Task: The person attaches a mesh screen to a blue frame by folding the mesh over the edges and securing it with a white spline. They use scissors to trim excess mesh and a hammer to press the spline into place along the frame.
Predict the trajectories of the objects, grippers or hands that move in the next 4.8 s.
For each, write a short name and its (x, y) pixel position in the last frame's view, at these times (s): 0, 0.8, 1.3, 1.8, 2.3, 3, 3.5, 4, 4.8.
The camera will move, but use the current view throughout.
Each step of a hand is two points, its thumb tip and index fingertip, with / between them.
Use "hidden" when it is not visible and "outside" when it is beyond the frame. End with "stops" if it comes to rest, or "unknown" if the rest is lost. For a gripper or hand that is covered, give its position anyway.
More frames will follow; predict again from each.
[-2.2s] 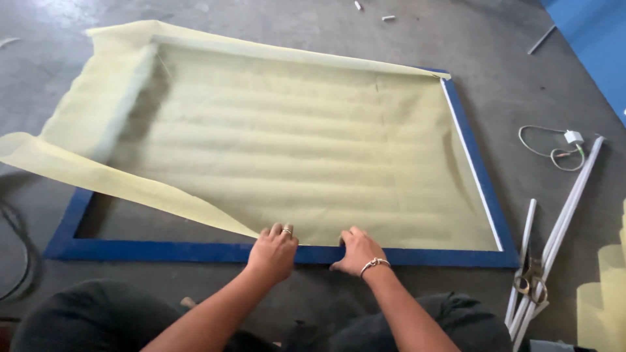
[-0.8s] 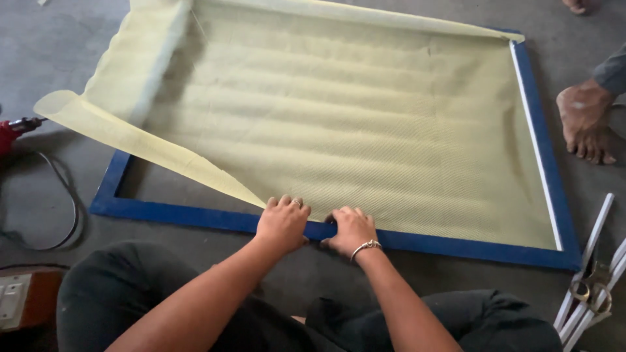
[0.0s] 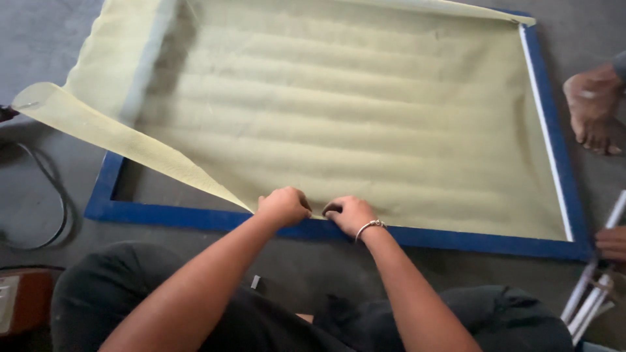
yellow mesh sheet: (323, 112) (320, 112) (323, 113) (318, 118) (320, 117) (333, 114) (337, 114) (344, 110) (341, 116)
blue rectangular frame: (342, 125) (345, 123) (354, 121) (351, 123) (349, 123) (365, 121) stops
left hand: (308, 216)/(307, 211) (307, 225)/(314, 209) (292, 213)/(292, 208) (302, 216)/(307, 217) (294, 233)/(299, 213) (292, 200)/(297, 201) (292, 215)/(293, 209) (272, 208)/(281, 204) (283, 209)/(291, 206)
right hand: (328, 215)/(327, 211) (331, 244)/(334, 219) (317, 238)/(324, 212) (319, 243)/(326, 222) (319, 248)/(328, 219) (321, 211)/(320, 206) (307, 229)/(317, 210) (311, 232)/(324, 208) (301, 226)/(308, 213)

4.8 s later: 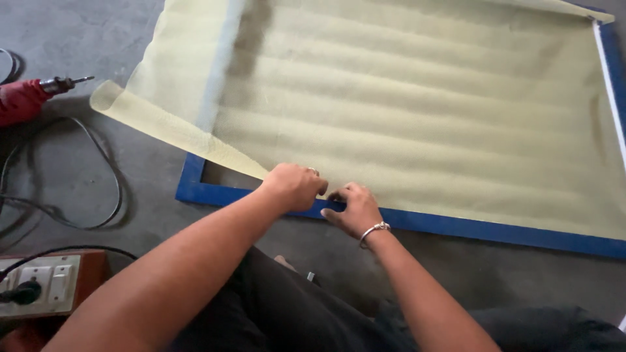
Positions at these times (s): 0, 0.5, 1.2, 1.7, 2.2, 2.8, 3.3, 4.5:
yellow mesh sheet: (381, 106) (382, 103) (384, 101) (384, 101) (378, 101) (370, 98) (379, 99) (374, 101)
left hand: (311, 195)/(318, 192) (303, 214)/(309, 193) (285, 186)/(283, 180) (289, 203)/(291, 187) (277, 197)/(280, 186) (269, 208)/(274, 182) (278, 203)/(284, 187) (249, 188)/(260, 183)
right hand: (325, 213)/(332, 200) (320, 222)/(334, 196) (309, 203)/(313, 190) (304, 206)/(313, 194) (295, 214)/(302, 189) (291, 213)/(297, 188) (303, 214)/(308, 190) (282, 205)/(286, 191)

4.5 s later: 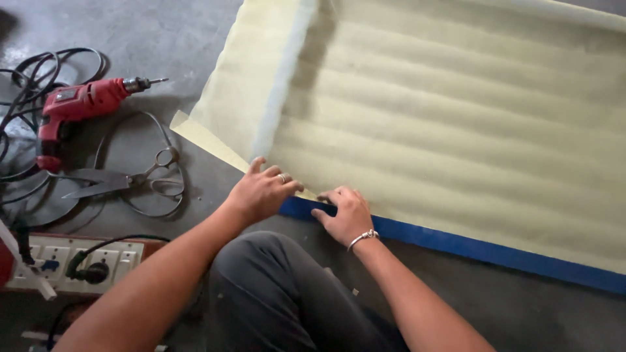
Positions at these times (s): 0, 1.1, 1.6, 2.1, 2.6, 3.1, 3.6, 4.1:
blue rectangular frame: (450, 132) (447, 130) (436, 133) (440, 129) (438, 131) (448, 127) (442, 127) (437, 129)
left hand: (285, 192)/(296, 188) (298, 217)/(297, 188) (286, 193)/(290, 192) (297, 221)/(301, 197) (298, 228)/(299, 194) (301, 195)/(302, 189) (305, 197)/(307, 190) (310, 200)/(306, 195)
right hand: (315, 213)/(321, 199) (308, 222)/(315, 199) (313, 201)/(313, 196) (314, 216)/(316, 197) (320, 232)/(328, 205) (332, 220)/(338, 198) (322, 214)/(326, 202) (321, 212)/(322, 201)

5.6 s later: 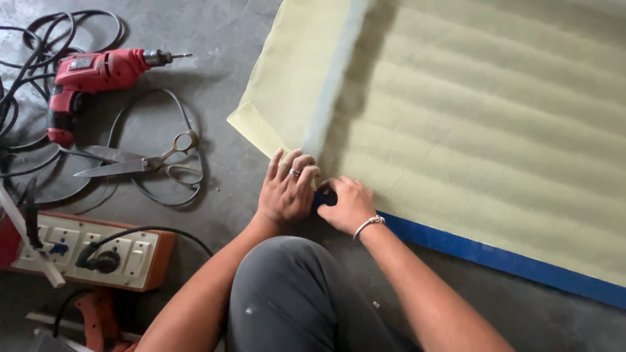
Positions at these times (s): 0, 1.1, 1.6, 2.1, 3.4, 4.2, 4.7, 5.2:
yellow mesh sheet: (455, 117) (462, 106) (498, 91) (528, 108) (518, 100) (458, 131) (454, 137) (450, 138)
blue rectangular frame: (479, 129) (484, 120) (536, 116) (506, 137) stops
large metal scissors: (149, 163) (149, 163) (173, 153) (169, 99) (394, 275) (345, 265) (341, 272) (338, 263)
left hand: (308, 181)/(315, 167) (326, 193)/(334, 177) (168, 152)/(165, 142) (182, 113)/(170, 95) (349, 147)/(326, 166) (332, 184)/(324, 196) (326, 191)/(321, 196) (325, 191)/(321, 195)
right hand: (324, 207)/(324, 190) (382, 223)/(381, 201) (403, 220)/(412, 198) (411, 206)/(430, 184) (371, 235)/(368, 261) (318, 288)/(323, 300) (314, 299)/(318, 308) (308, 282)/(312, 296)

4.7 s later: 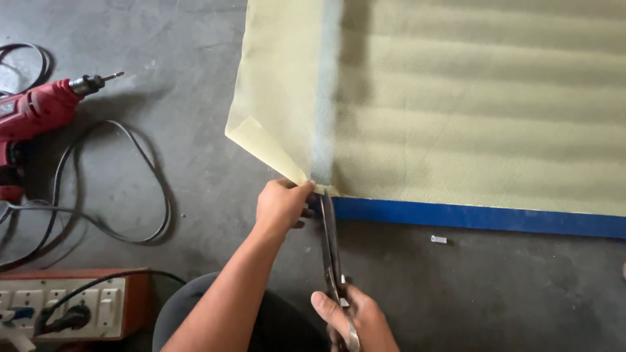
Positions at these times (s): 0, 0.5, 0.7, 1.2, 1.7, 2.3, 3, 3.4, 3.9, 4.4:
yellow mesh sheet: (435, 103) (432, 104) (432, 106) (433, 105) (438, 100) (435, 101) (446, 90) (453, 86) (461, 75) (464, 74)
large metal scissors: (334, 269) (328, 261) (326, 260) (324, 259) (326, 242) (327, 236) (329, 218) (333, 201) stops
left hand: (311, 184)/(308, 189) (310, 184)/(308, 187) (309, 184)/(308, 187) (307, 183)/(308, 185) (309, 182)/(309, 187) (310, 180)/(311, 185) (313, 178)/(313, 181) (317, 180)/(319, 181) (320, 175)/(322, 178) (319, 166)/(322, 175)
right hand: (316, 295)/(323, 301) (308, 280)/(315, 291) (305, 276)/(313, 284) (298, 282)/(317, 288) (303, 266)/(316, 270) (300, 262)/(323, 256) (308, 237)/(316, 242) (312, 216)/(319, 236) (314, 220)/(323, 239) (319, 220)/(318, 232)

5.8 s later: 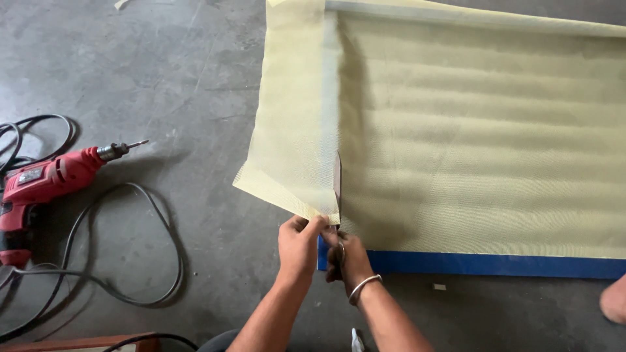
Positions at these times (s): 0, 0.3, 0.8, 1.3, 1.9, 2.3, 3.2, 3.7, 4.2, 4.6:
large metal scissors: (338, 215) (336, 216) (338, 195) (339, 179) (335, 178) (336, 164) (335, 144) (335, 152) (337, 132) (339, 109)
left hand: (322, 217)/(327, 223) (322, 216)/(327, 221) (323, 213)/(327, 213) (326, 214)/(330, 208) (321, 210)/(325, 202) (322, 213)/(326, 204) (266, 162)/(272, 153) (257, 167)/(262, 154) (240, 174)/(247, 157) (230, 180)/(237, 160)
right hand: (324, 222)/(325, 246) (318, 227)/(326, 249) (332, 213)/(326, 231) (333, 207)/(324, 215) (327, 212)/(324, 219) (325, 185)/(316, 193) (317, 147)/(326, 171) (315, 156)/(329, 177) (316, 135)/(331, 155) (321, 109)/(335, 134)

